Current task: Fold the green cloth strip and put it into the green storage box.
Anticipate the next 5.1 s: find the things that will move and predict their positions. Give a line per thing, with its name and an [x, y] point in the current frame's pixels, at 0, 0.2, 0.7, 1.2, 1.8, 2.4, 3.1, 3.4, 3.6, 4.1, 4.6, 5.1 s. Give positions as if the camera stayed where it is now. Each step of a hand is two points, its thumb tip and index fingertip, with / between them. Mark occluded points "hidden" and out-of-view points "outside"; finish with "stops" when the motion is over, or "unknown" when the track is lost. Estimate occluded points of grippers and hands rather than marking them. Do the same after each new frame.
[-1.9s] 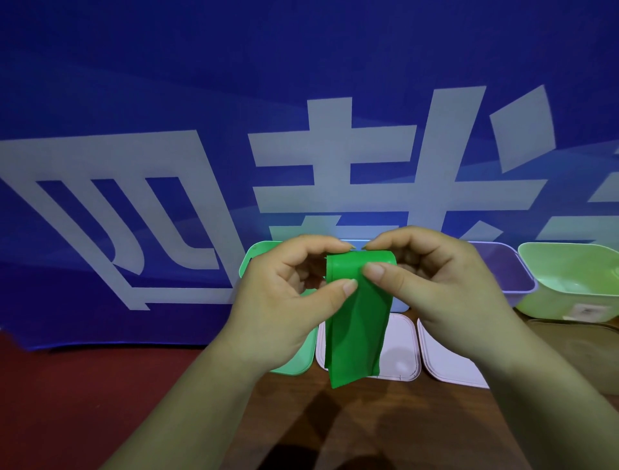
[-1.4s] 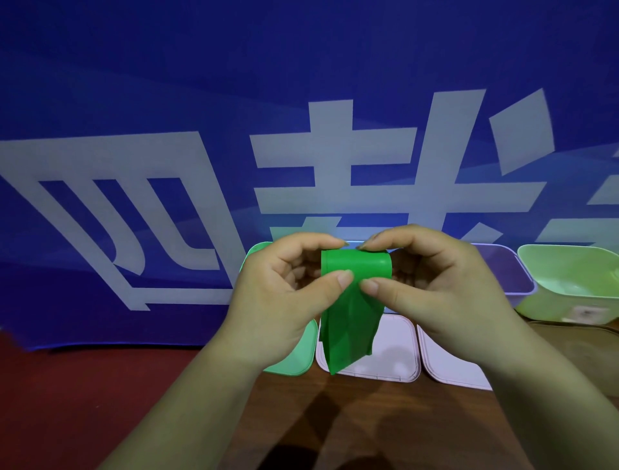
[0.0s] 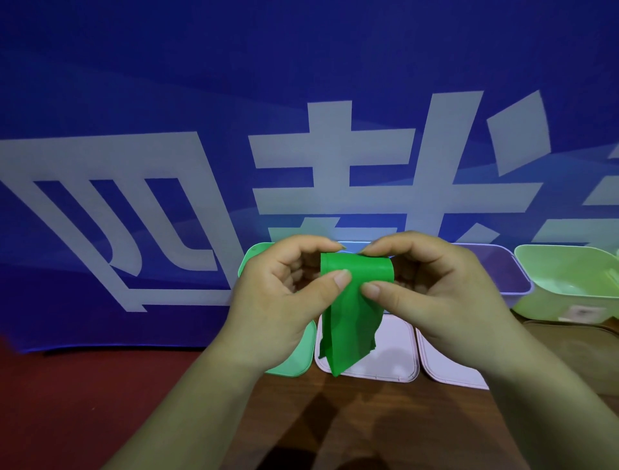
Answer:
green cloth strip: [352, 308] [355, 311] [359, 313] [351, 310] [352, 306] [349, 300] [361, 295] [364, 297] [360, 294] stops
left hand: [347, 276]/[342, 247] [347, 278]/[344, 248] [350, 287]/[349, 250] [338, 281]/[341, 249] [346, 289]/[344, 246] [346, 287]/[340, 248] [353, 296]/[350, 249] [354, 292]/[351, 250] [354, 290]/[349, 250] [352, 284]/[350, 250] [355, 293]/[355, 255] [351, 287]/[352, 255]
right hand: [375, 288]/[366, 252] [370, 290]/[366, 254] [378, 280]/[372, 260] [365, 303]/[367, 257] [367, 290]/[366, 246] [364, 293]/[363, 249] [378, 289]/[372, 256] [381, 282]/[372, 257] [374, 292]/[370, 253] [376, 294]/[374, 255] [372, 279]/[371, 257] [378, 284]/[372, 260]

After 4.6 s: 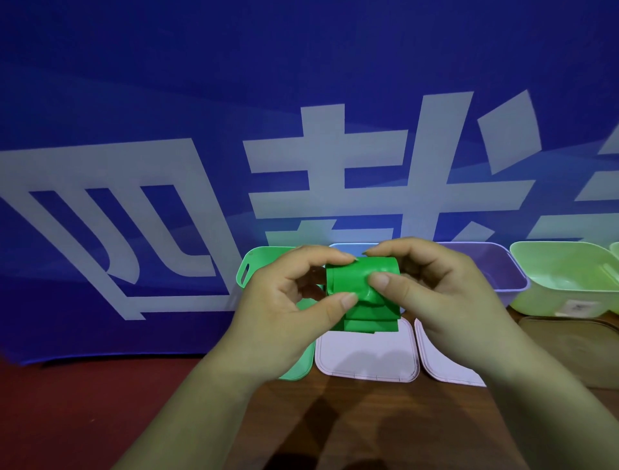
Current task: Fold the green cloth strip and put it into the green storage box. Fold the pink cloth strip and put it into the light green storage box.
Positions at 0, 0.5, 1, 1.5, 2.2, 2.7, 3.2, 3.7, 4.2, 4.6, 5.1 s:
green cloth strip: [363, 293] [359, 293] [356, 288] [352, 285] [298, 277] [298, 265] [309, 287] [303, 282] stops
left hand: [351, 294]/[350, 256] [347, 288]/[347, 256] [352, 302]/[345, 261] [345, 296]/[338, 259] [301, 278]/[295, 263] [298, 267]/[298, 258] [306, 291]/[310, 283] [309, 274]/[303, 261] [344, 370]/[339, 336] [427, 426]/[417, 380] [556, 446]/[517, 393]
right hand: [367, 280]/[366, 258] [373, 285]/[367, 261] [378, 276]/[360, 262] [368, 299]/[361, 270] [334, 289]/[332, 277] [328, 286]/[341, 279] [333, 287]/[342, 278] [335, 289]/[347, 273] [407, 386]/[422, 361] [517, 464]/[526, 429] [606, 444]/[586, 407]

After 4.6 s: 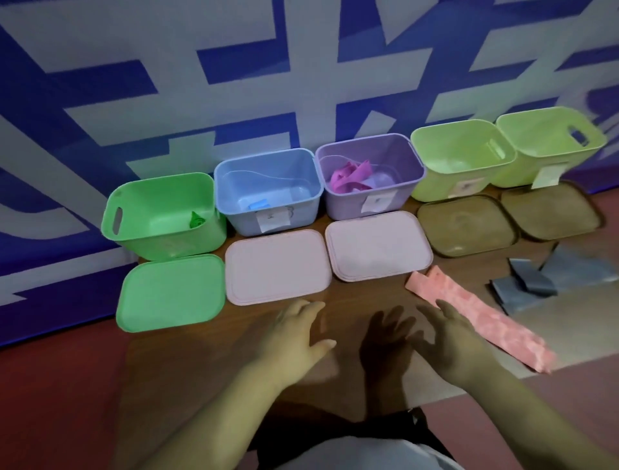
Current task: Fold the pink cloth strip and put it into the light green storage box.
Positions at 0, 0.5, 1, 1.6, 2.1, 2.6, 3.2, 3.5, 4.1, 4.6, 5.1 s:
pink cloth strip: [484, 318] [484, 318] [482, 314] [481, 317] [464, 319] [478, 332] [429, 354] [383, 380] [322, 392] [269, 380] [273, 367]
pink cloth strip: hidden hidden hidden hidden [460, 282] [466, 295] [475, 307] stops
left hand: [334, 336]/[324, 295] [441, 313]/[414, 278] [435, 281]/[417, 266] [426, 285]/[423, 273] [427, 295]/[421, 280] [420, 315]/[420, 309] [369, 352]/[374, 347] [319, 385]/[328, 378] [279, 380]/[282, 381] [252, 364]/[255, 359] [228, 322]/[238, 299]
right hand: [411, 339]/[419, 307] [477, 299]/[465, 274] [463, 281]/[449, 270] [457, 280]/[444, 267] [458, 280]/[443, 267] [471, 292]/[453, 280] [422, 332]/[417, 323] [372, 347]/[353, 351] [310, 359]/[291, 354] [274, 349]/[273, 345] [261, 347]/[258, 342]

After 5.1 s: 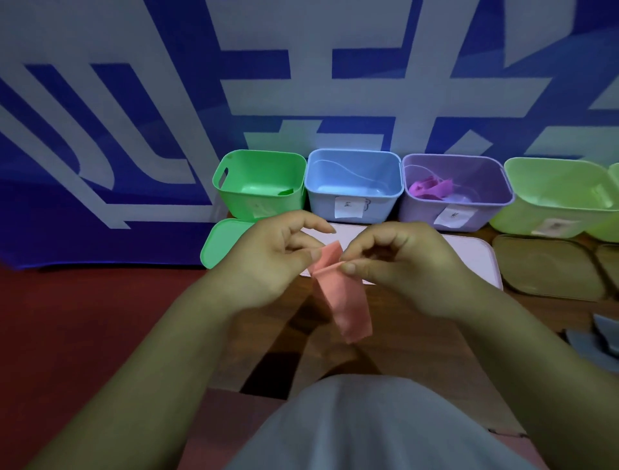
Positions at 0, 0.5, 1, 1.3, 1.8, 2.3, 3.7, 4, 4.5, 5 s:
pink cloth strip: [343, 294] [351, 274] [405, 278] [430, 292] [461, 306] [461, 308] [354, 291] [347, 298] [330, 278] [347, 261]
pink cloth strip: [541, 333] [541, 333] [541, 333] [541, 333] [577, 362] [588, 360] [371, 296] [356, 303] [323, 275] [341, 249]
left hand: [315, 249]/[331, 231] [342, 243]/[355, 225] [387, 250]/[396, 243] [417, 271]/[434, 266] [444, 298]/[460, 291] [445, 300]/[454, 292] [346, 258]/[350, 248] [334, 246]/[341, 243] [323, 241]/[319, 221] [333, 238]/[337, 217]
right hand: [344, 268]/[343, 262] [359, 250]/[358, 245] [418, 243]/[423, 236] [493, 283]/[491, 279] [504, 297]/[504, 297] [519, 324]/[516, 318] [372, 263]/[374, 255] [358, 260]/[371, 242] [349, 233]/[352, 225] [353, 218]/[356, 208]

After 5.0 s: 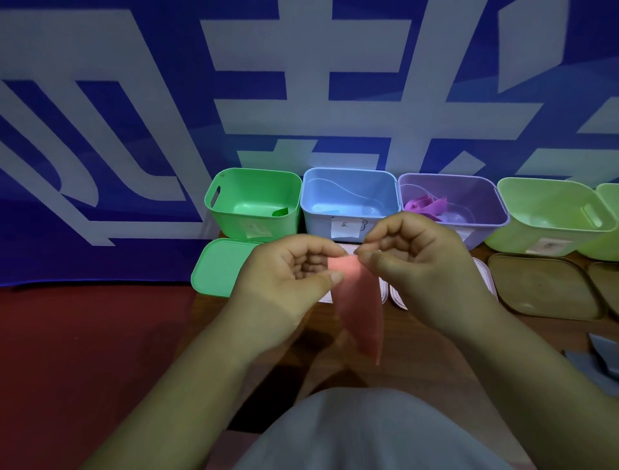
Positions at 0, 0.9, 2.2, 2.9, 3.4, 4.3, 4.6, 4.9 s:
pink cloth strip: [358, 302] [362, 300] [363, 298] [371, 305] [370, 306] [375, 297] [370, 302] [365, 300]
pink cloth strip: [360, 304] [368, 295] [377, 297] [385, 307] [388, 309] [392, 298] [390, 303] [389, 302]
left hand: [341, 276]/[346, 256] [347, 267]/[354, 257] [356, 270]/[358, 255] [364, 279]/[365, 260] [357, 266]/[356, 255] [368, 286]/[365, 258] [360, 271]/[362, 252] [361, 269]/[364, 256]
right hand: [362, 255]/[366, 246] [362, 272]/[363, 258] [369, 277]/[374, 253] [373, 272]/[375, 260] [370, 284]/[374, 262] [380, 260]/[379, 260] [375, 280]/[380, 258] [381, 279]/[383, 259]

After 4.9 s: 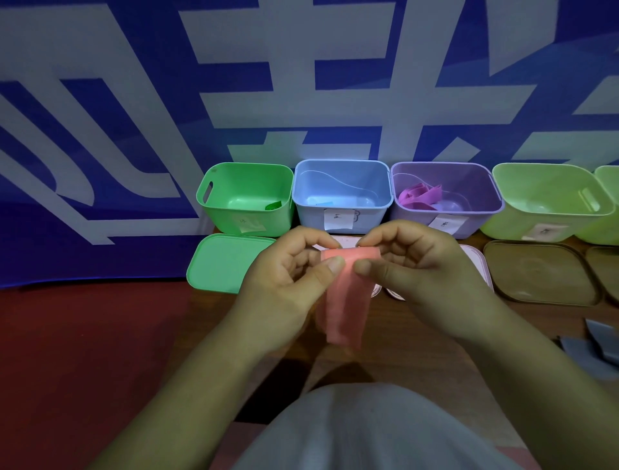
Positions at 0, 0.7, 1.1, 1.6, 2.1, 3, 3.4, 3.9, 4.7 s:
pink cloth strip: [343, 293] [352, 292] [346, 288] [361, 279] [368, 276] [388, 281] [393, 272] [394, 267] [387, 268]
pink cloth strip: [349, 295] [360, 293] [352, 290] [367, 281] [374, 279] [401, 282] [404, 273] [406, 268] [397, 269]
left hand: [338, 262]/[342, 248] [348, 264]/[350, 250] [341, 254]/[344, 246] [352, 273]/[352, 246] [356, 260]/[353, 240] [391, 269]/[387, 241] [385, 251]/[382, 233] [398, 266]/[396, 228] [387, 257]/[380, 234]
right hand: [359, 271]/[361, 251] [363, 259]/[364, 244] [361, 267]/[363, 252] [370, 244]/[368, 254] [378, 273]/[378, 243] [412, 249]/[405, 240] [411, 267]/[409, 234] [414, 257]/[405, 234] [407, 264]/[404, 236]

